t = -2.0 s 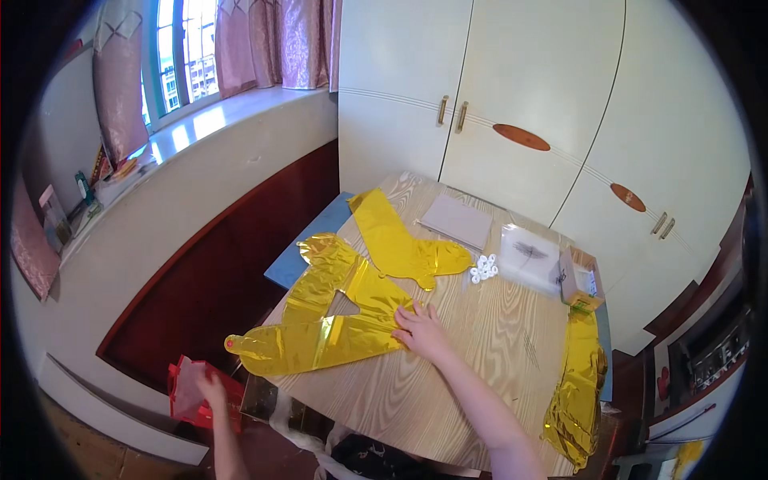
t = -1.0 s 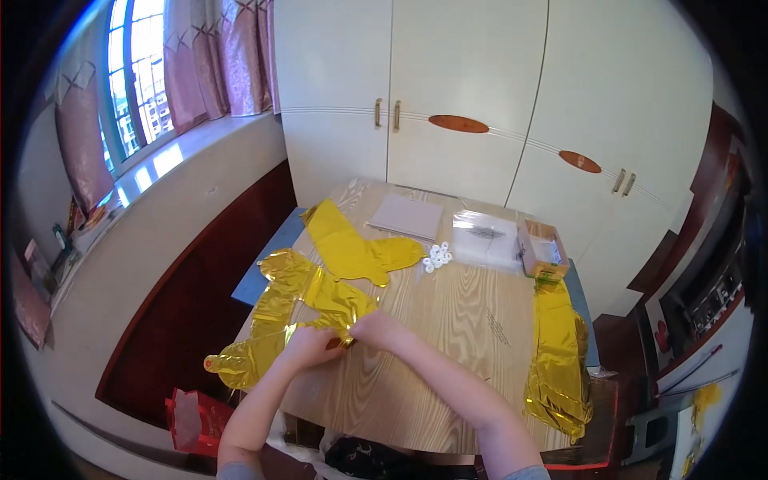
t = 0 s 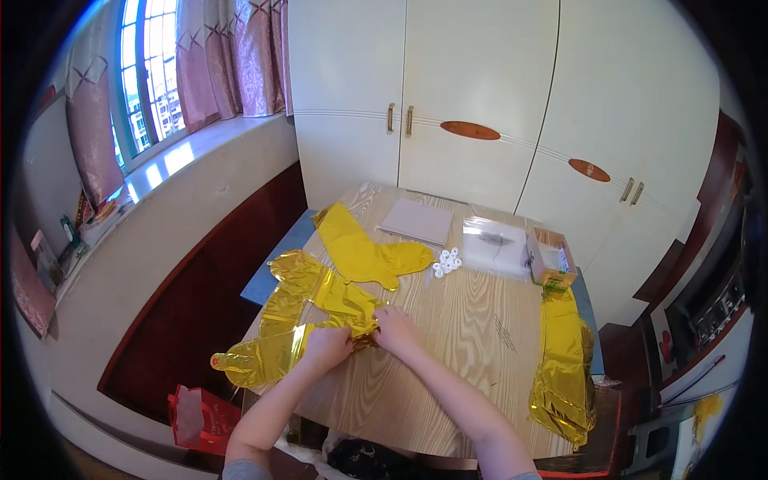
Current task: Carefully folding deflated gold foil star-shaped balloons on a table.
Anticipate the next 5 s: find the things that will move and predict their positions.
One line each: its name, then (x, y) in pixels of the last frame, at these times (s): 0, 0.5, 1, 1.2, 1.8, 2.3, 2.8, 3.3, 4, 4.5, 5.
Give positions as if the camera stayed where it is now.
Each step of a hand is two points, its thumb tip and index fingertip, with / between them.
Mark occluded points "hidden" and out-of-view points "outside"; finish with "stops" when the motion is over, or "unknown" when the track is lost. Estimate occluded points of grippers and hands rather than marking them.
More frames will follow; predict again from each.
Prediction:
gold foil A-shaped balloon: (307, 324) (305, 322) (294, 318) (308, 324) (267, 301) (193, 245) (272, 324) (375, 377) (414, 327) (416, 336) (436, 337)
clear plastic bag: (504, 334) (504, 334) (504, 334) (504, 334) (504, 334) (504, 334) (496, 336) (496, 325) (493, 248) (500, 247) (500, 247)
left hand: (350, 340)/(343, 340) (348, 324)/(339, 329) (338, 313)/(331, 318) (321, 299)/(316, 303) (229, 250)/(224, 253) (146, 204)/(142, 202) (293, 322)/(283, 308) (444, 371)/(431, 366) (443, 390)/(455, 371) (472, 395)/(477, 365) (403, 338)/(394, 306)
right hand: (374, 331)/(377, 317) (376, 331)/(379, 329) (374, 333)/(371, 319) (370, 329)/(373, 315) (360, 332)/(366, 309) (357, 333)/(364, 309) (453, 351)/(479, 319) (484, 335)/(488, 328) (488, 267)/(485, 252) (474, 341)/(472, 310) (445, 441)/(447, 410)

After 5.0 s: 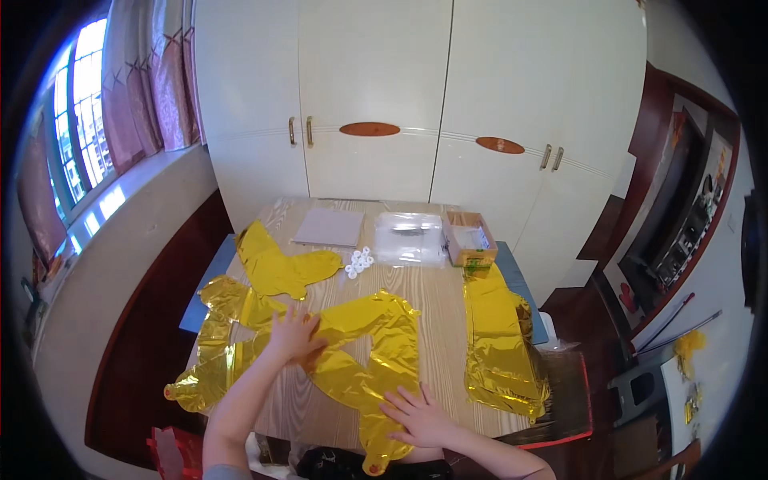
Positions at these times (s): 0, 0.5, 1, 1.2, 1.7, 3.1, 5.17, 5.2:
gold foil A-shaped balloon: (358, 336) (385, 338) (389, 340) (312, 367) stops
gold foil letter balloon: (498, 342) (498, 342) (496, 331) (504, 317) (427, 364) (390, 365) (394, 326) (394, 326)
left hand: (327, 342)/(315, 314) (331, 396)/(321, 360) (339, 397)/(328, 360) (369, 395)/(363, 358) (400, 368)/(386, 341) (359, 327)/(355, 325) (275, 290)/(277, 285) (275, 290)/(277, 286)
right hand: (390, 435)/(384, 405) (444, 384)/(446, 360) (492, 351)/(492, 345) (512, 343)/(514, 336) (389, 437)/(386, 421) (424, 372)/(437, 343) (291, 284)/(292, 284) (291, 284)/(292, 283)

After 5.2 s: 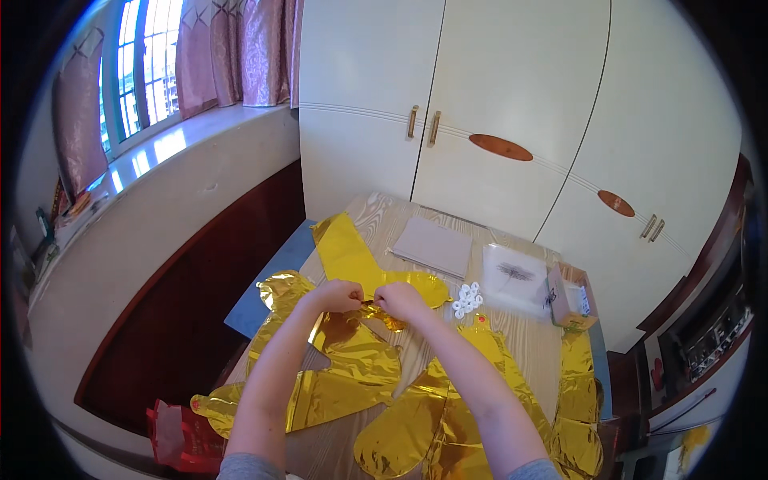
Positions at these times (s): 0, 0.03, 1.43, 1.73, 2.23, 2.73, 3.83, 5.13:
gold foil L-shaped balloon: (364, 276) (363, 276) (363, 275) (364, 275) (365, 275) (365, 274) (362, 221) (409, 267)
left hand: (358, 306)/(359, 299) (358, 306)/(359, 300) (356, 293)/(357, 291) (356, 289)/(355, 288) (357, 290)/(355, 291) (362, 302)/(356, 290) (322, 179)/(324, 173) (366, 206)/(362, 197)
right hand: (378, 303)/(378, 302) (379, 303)/(379, 302) (380, 306)/(377, 302) (376, 312)/(378, 308) (382, 312)/(384, 309) (373, 295)/(381, 297) (369, 313)/(369, 295) (444, 286)/(466, 224)

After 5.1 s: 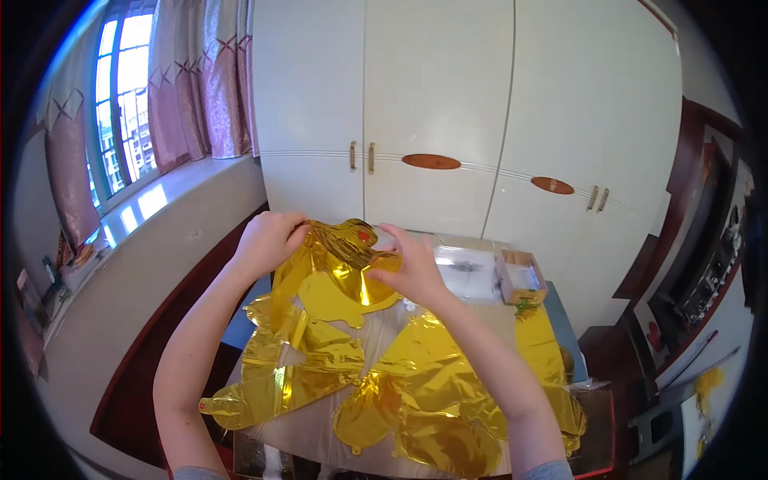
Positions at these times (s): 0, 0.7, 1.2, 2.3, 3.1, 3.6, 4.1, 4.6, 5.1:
gold foil L-shaped balloon: (330, 258) (433, 282) (486, 349) (452, 412) stops
left hand: (304, 227)/(304, 222) (408, 274)/(400, 268) (423, 333)/(447, 322) (435, 415)/(439, 383) (430, 415)/(433, 381) (424, 413)/(435, 382) (424, 414)/(436, 382) (423, 415)/(432, 384) (443, 396)/(445, 376)
right hand: (370, 274)/(379, 229) (495, 243)/(495, 241) (541, 375)/(538, 377) (475, 470)/(471, 463) (473, 394)/(479, 373) (472, 383)/(481, 356) (471, 402)/(467, 383) (460, 394)/(458, 375) (457, 403)/(459, 359)

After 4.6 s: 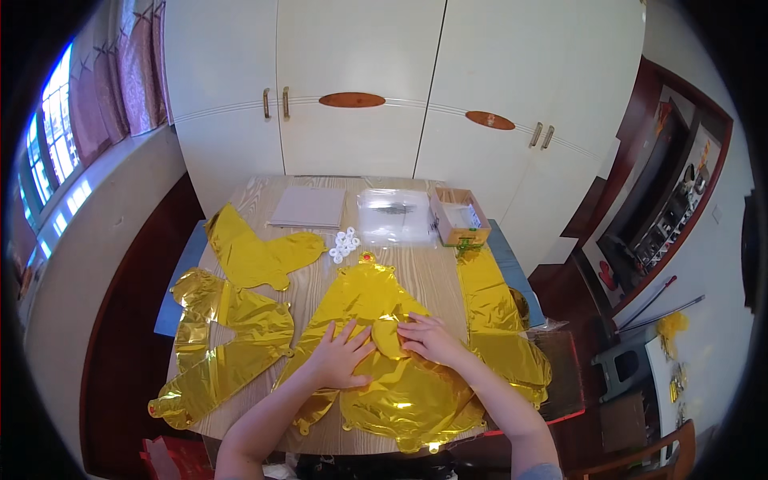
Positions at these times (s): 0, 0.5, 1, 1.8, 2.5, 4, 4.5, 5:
gold foil L-shaped balloon: (396, 374) (399, 376) (398, 377) (402, 386) (400, 384) (382, 384) stops
left hand: (369, 379)/(372, 343) (385, 357)/(384, 333) (394, 354)/(405, 336) (393, 366)/(406, 335) (396, 372)/(407, 334) (398, 366)/(408, 335) (395, 375)/(409, 334) unknown
right hand: (405, 350)/(400, 329) (404, 360)/(399, 311) (404, 364)/(397, 308) (463, 413)/(486, 388) (441, 426)/(449, 423) (407, 439)/(394, 412) (420, 430)/(420, 392) (404, 434)/(391, 397)

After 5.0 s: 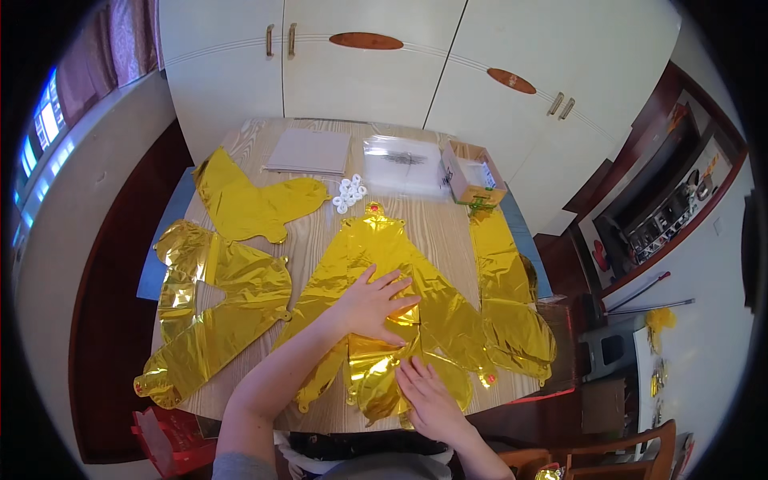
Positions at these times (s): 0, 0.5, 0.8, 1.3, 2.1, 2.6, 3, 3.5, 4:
gold foil L-shaped balloon: (384, 352) (385, 350) (385, 350) (385, 351) (385, 355) (384, 364) stops
right hand: (410, 407)/(399, 368) (406, 414)/(406, 370) (424, 380)/(416, 354) (412, 389)/(414, 353) (417, 412)/(418, 343) (416, 409)/(415, 347) (426, 403)/(410, 396) (437, 407)/(417, 402) (436, 413)/(423, 402)

